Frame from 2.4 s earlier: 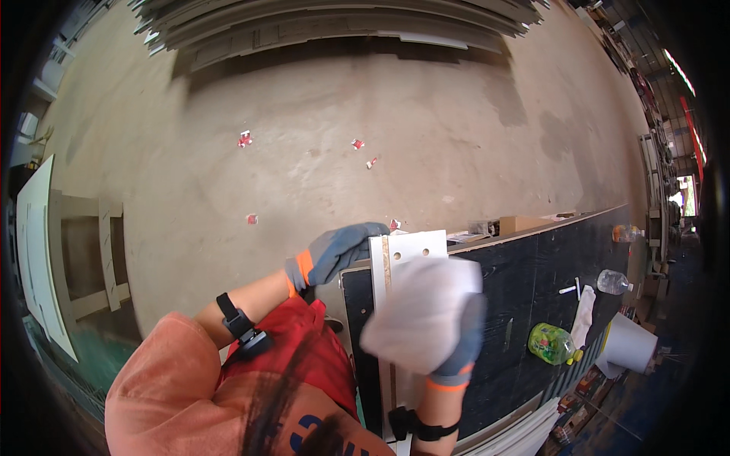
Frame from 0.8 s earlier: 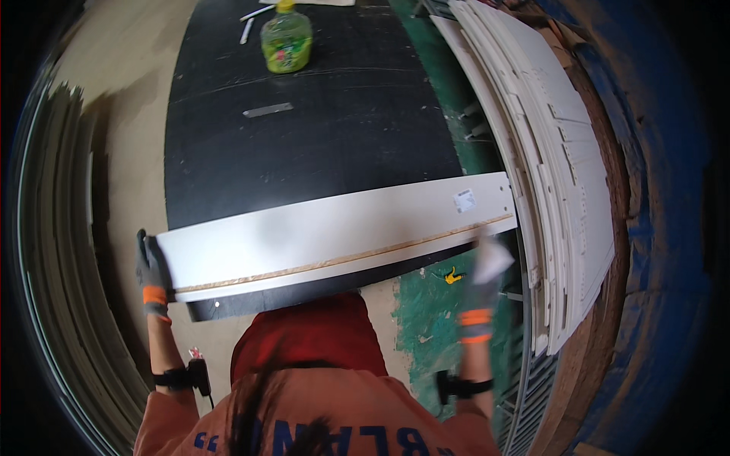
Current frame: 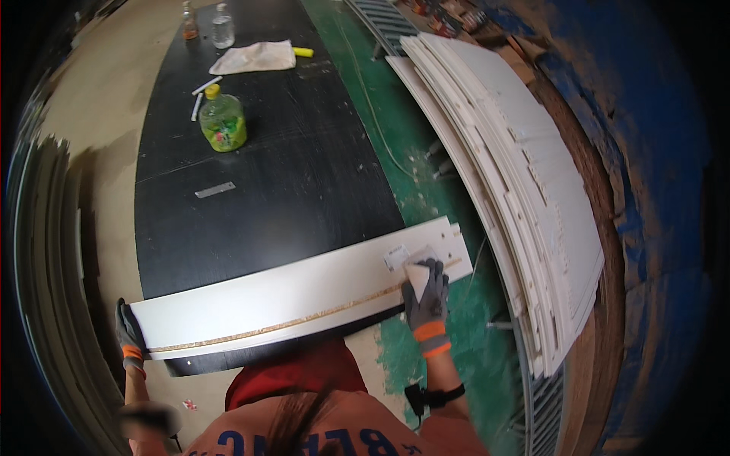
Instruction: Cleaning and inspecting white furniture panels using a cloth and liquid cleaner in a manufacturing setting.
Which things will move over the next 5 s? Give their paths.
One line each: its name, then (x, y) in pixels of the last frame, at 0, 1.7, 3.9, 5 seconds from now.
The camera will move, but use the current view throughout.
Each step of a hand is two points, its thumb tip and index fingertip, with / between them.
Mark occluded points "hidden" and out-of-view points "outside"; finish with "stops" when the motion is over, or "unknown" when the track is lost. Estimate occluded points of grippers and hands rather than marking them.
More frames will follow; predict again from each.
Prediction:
white wiping cloth: (420, 271) (352, 130) (218, 98) (218, 98)
white grooved furniture panel: (302, 296) (234, 301) stops
white touch-up marker: (196, 106) (196, 106) (162, 133) (133, 404)
left hand: (125, 308)/(120, 299) (179, 202)/(144, 191) (153, 136)/(166, 121) (150, 408)/(137, 386)
right hand: (408, 284)/(429, 263) (367, 117)/(358, 127) (238, 225)/(233, 222) (148, 397)/(126, 382)

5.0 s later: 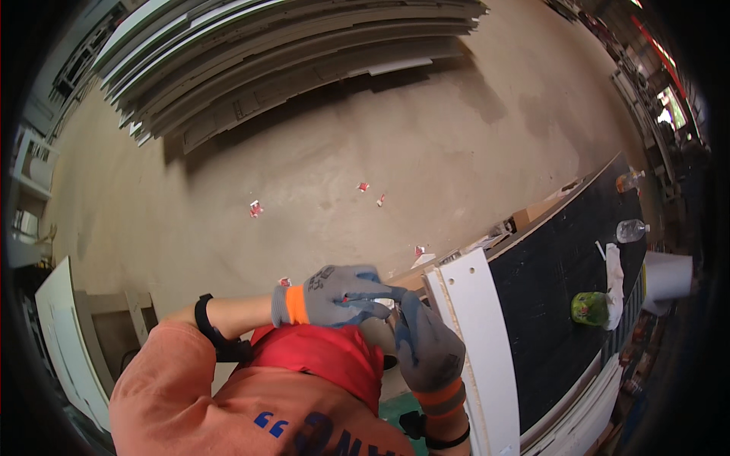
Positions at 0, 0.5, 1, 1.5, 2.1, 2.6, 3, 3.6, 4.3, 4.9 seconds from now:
white grooved furniture panel: (485, 348) (485, 348) (485, 348) (485, 348) (470, 340) (471, 336) (473, 336) (475, 335) (475, 333) (477, 328)
white touch-up marker: (384, 303) (355, 269) (359, 274) (378, 316) (385, 306) (386, 302) (383, 304) (388, 300) hidden hidden
left hand: (369, 314)/(398, 293) (335, 278)/(372, 258) (349, 282)/(379, 264) (406, 292)/(425, 268) (400, 291)/(429, 270) (396, 289)/(428, 270) (394, 288)/(427, 270) (395, 285)/(428, 272) (398, 283)/(428, 273) (392, 277)/(428, 270)
right hand: (405, 328)/(416, 292) (372, 293)/(380, 274) (373, 297)/(386, 281) (416, 289)/(415, 279) (417, 282)/(408, 274) (415, 280)/(408, 276) (414, 285)/(407, 280) (401, 283)/(405, 279) (413, 286)/(404, 279) (418, 284)/(407, 279)

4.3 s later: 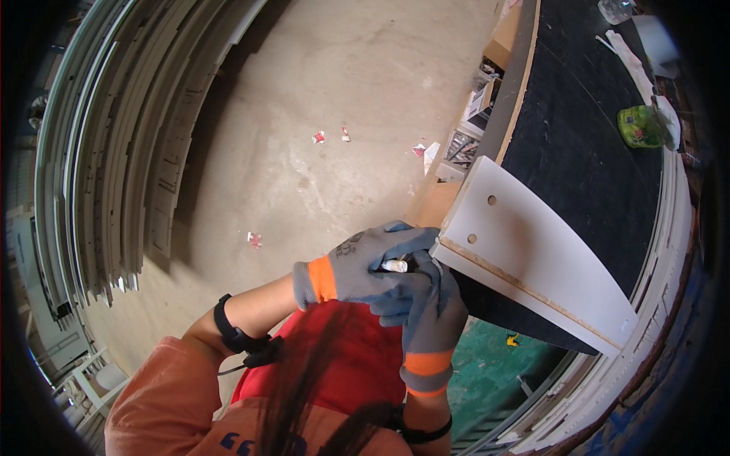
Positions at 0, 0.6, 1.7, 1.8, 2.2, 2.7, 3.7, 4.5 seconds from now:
white grooved furniture panel: (538, 256) (539, 256) (542, 262) (542, 262) (576, 286) (526, 272) (534, 228) (513, 219)
white touch-up marker: hidden hidden hidden hidden (434, 291) (598, 162) (614, 223) (614, 172)
thin metal blade: hidden hidden hidden hidden hidden hidden (628, 209) (621, 180)
left hand: (404, 283)/(436, 235) (391, 282)/(433, 231) (410, 270)/(425, 226) (410, 266)/(421, 224) (459, 259)/(498, 231) (420, 160)/(402, 168) (481, 87)/(462, 107) (487, 63)/(460, 83)
right hand: (426, 270)/(412, 260) (431, 266)/(414, 258) (456, 284)/(444, 274) (464, 289)/(451, 279) (433, 316)/(436, 275) (606, 183)/(607, 180) (608, 272)/(615, 240) (617, 182)/(622, 171)

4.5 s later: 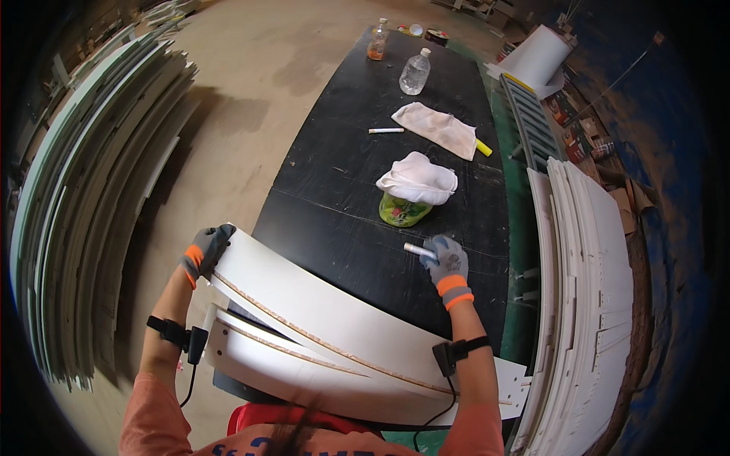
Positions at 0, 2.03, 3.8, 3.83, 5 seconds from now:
white wiping cloth: (417, 179) (454, 228) (464, 285) (469, 289) (512, 401)
white grooved furniture panel: (342, 325) (384, 254) stops
white grooved furniture panel: (314, 382) (314, 382) (314, 382) (314, 382) (400, 388)
green cleaner bottle with yellow cap: (405, 207) (404, 197) (360, 187) (359, 183) (376, 187)
white touch-up marker: (420, 251) (446, 152) stops
thin metal blade: (424, 255) hidden (449, 225) stops
left hand: (232, 226)/(228, 243) (408, 214)/(401, 168) (366, 196)/(361, 167) (360, 194)/(350, 165) (383, 389)/(405, 367)
right hand: (423, 260)/(428, 245) (480, 234)/(466, 220) (508, 298)/(475, 261) (510, 301)/(478, 264) (497, 400)/(519, 398)

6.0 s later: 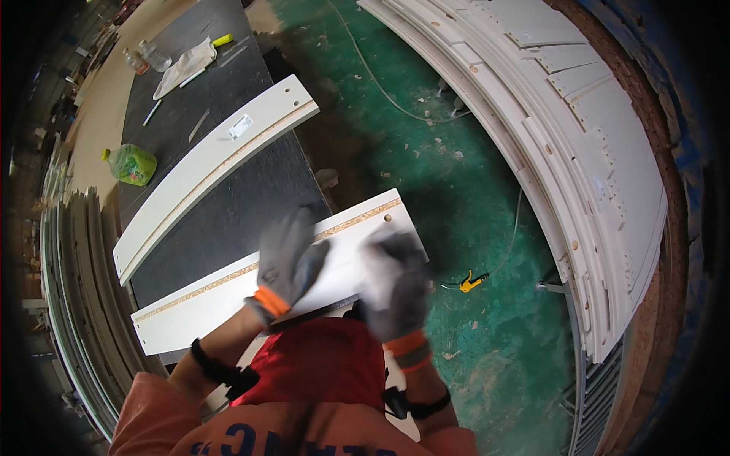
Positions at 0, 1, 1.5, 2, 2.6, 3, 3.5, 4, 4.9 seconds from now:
white wiping cloth: (384, 264) (365, 214) (365, 216) (365, 204) (356, 214) (180, 300) (264, 254) (149, 316) (144, 327)
white grooved furniture panel: (279, 277) (254, 281) (257, 280) (263, 277) (214, 292) (266, 300) (214, 309) (178, 321) (156, 336)
left hand: (315, 248)/(312, 213) (325, 252)/(315, 219) (325, 251)/(312, 220) (327, 252)/(315, 217) (205, 287)/(184, 266) (155, 343)/(141, 337) (157, 343)/(155, 337) (156, 341)/(159, 336) (172, 353)/(162, 347)
right hand: (386, 277)/(395, 259) (347, 228)/(367, 192) (347, 235)/(363, 193) (350, 224)/(366, 188) (341, 226)/(342, 202) (189, 301)/(181, 285) (264, 266)/(255, 248) (154, 323)/(145, 308) (151, 339)/(140, 324)

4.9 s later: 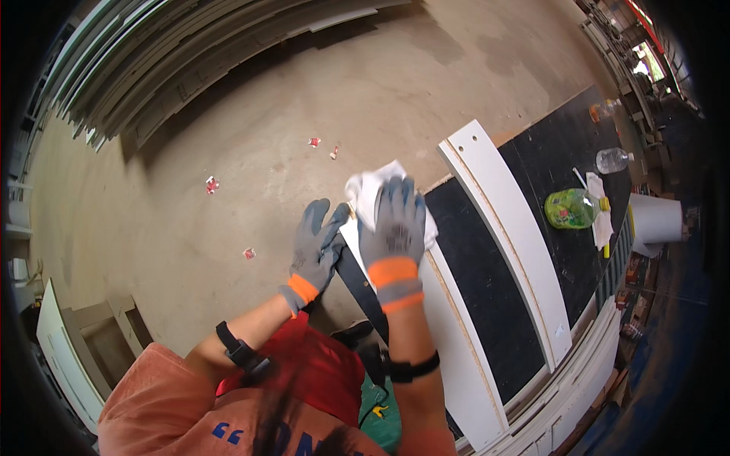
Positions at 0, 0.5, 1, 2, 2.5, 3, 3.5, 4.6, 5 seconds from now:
white wiping cloth: (386, 199) (360, 232) (341, 234) (433, 390) (484, 442) (475, 443) outside (471, 417) (483, 436)
white grooved furniture panel: (445, 331) (437, 313) (428, 312) (458, 351) (467, 376) (451, 363) (480, 373) (475, 391) (474, 391)
left hand: (340, 244)/(339, 214) (346, 236)/(345, 215) (339, 233)/(336, 214) (419, 311)/(452, 284) (428, 392)/(477, 377) (436, 373)/(461, 371) (479, 333)/(487, 333) (483, 393)/(504, 379) (481, 391)/(502, 379)
right hand: (364, 212)/(385, 184) (341, 259)/(356, 223) (330, 260)/(333, 222) (429, 375)/(441, 371) (480, 435)/(487, 443) outside/(475, 454) outside (457, 418)/(479, 426) (469, 426)/(485, 434)

